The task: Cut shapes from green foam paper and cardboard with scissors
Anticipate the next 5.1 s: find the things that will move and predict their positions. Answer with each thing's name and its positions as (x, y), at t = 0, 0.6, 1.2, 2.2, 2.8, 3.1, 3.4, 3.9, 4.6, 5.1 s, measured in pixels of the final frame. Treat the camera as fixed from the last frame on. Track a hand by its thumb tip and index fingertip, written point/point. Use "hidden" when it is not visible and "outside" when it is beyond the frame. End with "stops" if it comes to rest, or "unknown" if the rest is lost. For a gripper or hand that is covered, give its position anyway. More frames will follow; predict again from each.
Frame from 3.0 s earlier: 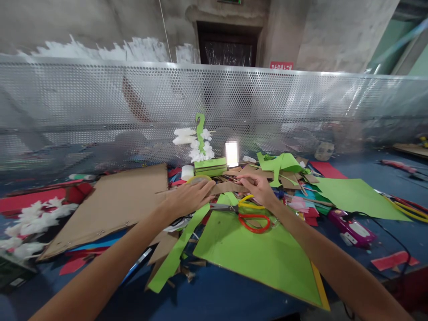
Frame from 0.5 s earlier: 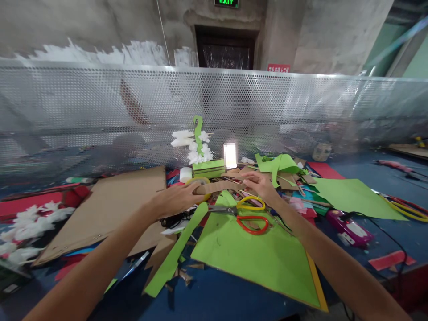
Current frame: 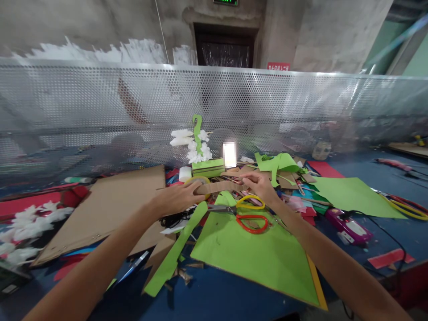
right hand: (241, 179)/(238, 180) (240, 179)/(240, 184) (241, 180)/(240, 177) (242, 181)/(238, 175) (240, 182)/(238, 174) (241, 181)/(237, 174) (242, 176)/(238, 170) (241, 179)/(240, 176) (241, 179)/(239, 178) (239, 180)/(235, 183)

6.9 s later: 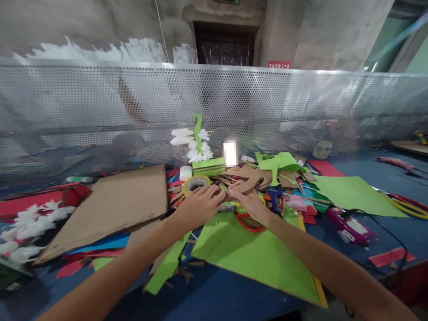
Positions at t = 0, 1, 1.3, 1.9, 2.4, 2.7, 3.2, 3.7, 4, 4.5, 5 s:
brown cardboard hook-shaped cutout with wide base: (226, 194) (226, 192) (225, 193) (218, 200) (213, 206) (213, 197) (235, 201) (257, 204) (293, 193) (256, 216) (242, 231)
narrow brown cardboard hook-shaped cutout: (238, 188) (237, 189) (235, 189) (224, 197) (225, 201) (224, 191) (217, 172) (191, 185) (175, 200) (168, 211) (168, 211)
long green paper strip cutout: (171, 261) (171, 261) (171, 261) (171, 261) (171, 261) (171, 261) (171, 261) (171, 261) (171, 261) (178, 263) (200, 258)
left hand: (218, 203)/(222, 197) (201, 200)/(221, 186) (213, 201)/(224, 183) (207, 202)/(208, 201) (200, 211)/(198, 214) (206, 197)/(203, 199) (199, 181)/(192, 184) (173, 196)/(178, 189) (168, 200)/(163, 198) (202, 210)/(194, 210) unknown
right hand: (229, 190)/(231, 190) (231, 191)/(230, 188) (232, 190)/(231, 188) (231, 193)/(232, 190) (227, 198)/(226, 197) (233, 186)/(232, 182) (244, 171)/(246, 173) (247, 175)/(248, 169) (277, 157)/(271, 162) (239, 183)/(241, 184) (227, 195)/(229, 194)

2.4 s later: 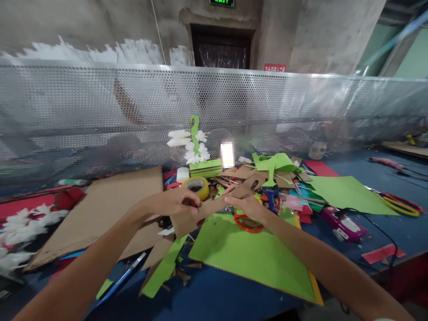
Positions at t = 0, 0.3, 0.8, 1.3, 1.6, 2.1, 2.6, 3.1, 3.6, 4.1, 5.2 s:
brown cardboard hook-shaped cutout with wide base: (211, 207) (210, 198) (232, 202) (254, 205) (290, 194) (254, 218) (240, 234) (243, 245) (234, 209) (205, 216) (181, 216)
narrow brown cardboard hook-shaped cutout: (221, 202) (226, 191) (218, 175) (186, 195) (169, 208) (155, 242) stops
long green paper strip cutout: (167, 262) (167, 262) (167, 262) (167, 262) (167, 262) (175, 266) (198, 259) (222, 252) (234, 216) (210, 215) (196, 200)
left hand: (197, 212)/(195, 215) (203, 198)/(201, 200) (196, 182)/(189, 186) (170, 198)/(175, 191) (165, 202)/(160, 200) (199, 211)/(192, 212) unknown
right hand: (224, 199)/(223, 198) (230, 187)/(229, 183) (241, 172)/(243, 174) (244, 175)/(245, 170) (273, 157)/(267, 163) (236, 183)/(238, 185) (224, 195)/(226, 194) (223, 204)/(224, 201) (239, 174)/(244, 172) (235, 181)/(236, 176) (260, 178)/(257, 173)

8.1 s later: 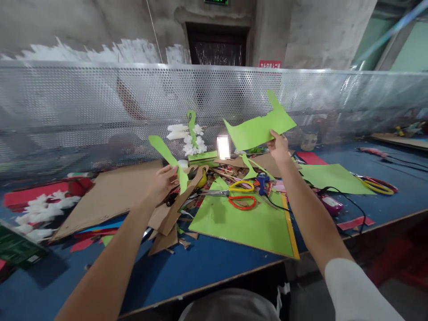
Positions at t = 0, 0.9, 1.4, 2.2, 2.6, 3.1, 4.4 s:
brown cardboard hook-shaped cutout with wide base: (178, 203) (173, 215) (167, 217) (172, 219) (172, 220) (171, 218) (169, 216)
long green paper strip cutout: (171, 160) (188, 186) (193, 186) (215, 185) (216, 185) (215, 186) (218, 182)
green paper offcut with notched edge: (258, 130) (269, 171) stops
left hand: (181, 168)/(178, 170) (189, 187)/(182, 189) (196, 187)/(194, 186) (203, 189)/(205, 189) (205, 196)/(206, 190) (197, 199)/(205, 195) (195, 189)/(200, 189)
right hand: (268, 130)/(276, 135) (260, 152)/(260, 143) (216, 170)/(214, 157) (227, 175)/(224, 174) (228, 181)/(223, 179) (231, 179)/(226, 176) (232, 177)/(230, 174)

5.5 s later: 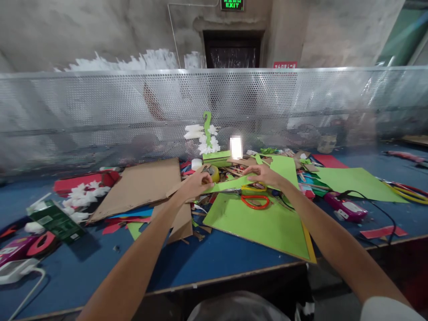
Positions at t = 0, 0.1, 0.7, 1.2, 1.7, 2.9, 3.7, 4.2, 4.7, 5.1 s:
brown cardboard hook-shaped cutout with wide base: (185, 210) (185, 210) (184, 211) (185, 210) (185, 210) (209, 207) (225, 203) (226, 202) (224, 202) (223, 197)
long green paper strip cutout: (229, 185) (229, 185) (228, 185) (228, 186) (227, 186) (221, 202) (228, 197) (228, 197) (228, 196) (229, 193)
left hand: (214, 185)/(210, 184) (213, 185)/(212, 182) (208, 184)/(211, 184) (210, 184)/(212, 181) (209, 184)/(212, 184) (201, 216)/(209, 210) (214, 209)/(219, 206) (215, 207)/(218, 207) (216, 209)/(218, 207) (218, 198)/(221, 197)
right hand: (246, 179)/(243, 176) (246, 179)/(243, 176) (245, 179)/(243, 177) (246, 180)/(241, 177) (246, 179)/(241, 177) (237, 198)/(230, 203) (240, 201)/(231, 200) (238, 202)/(233, 202) (240, 200)/(231, 200) (242, 199)/(235, 201)

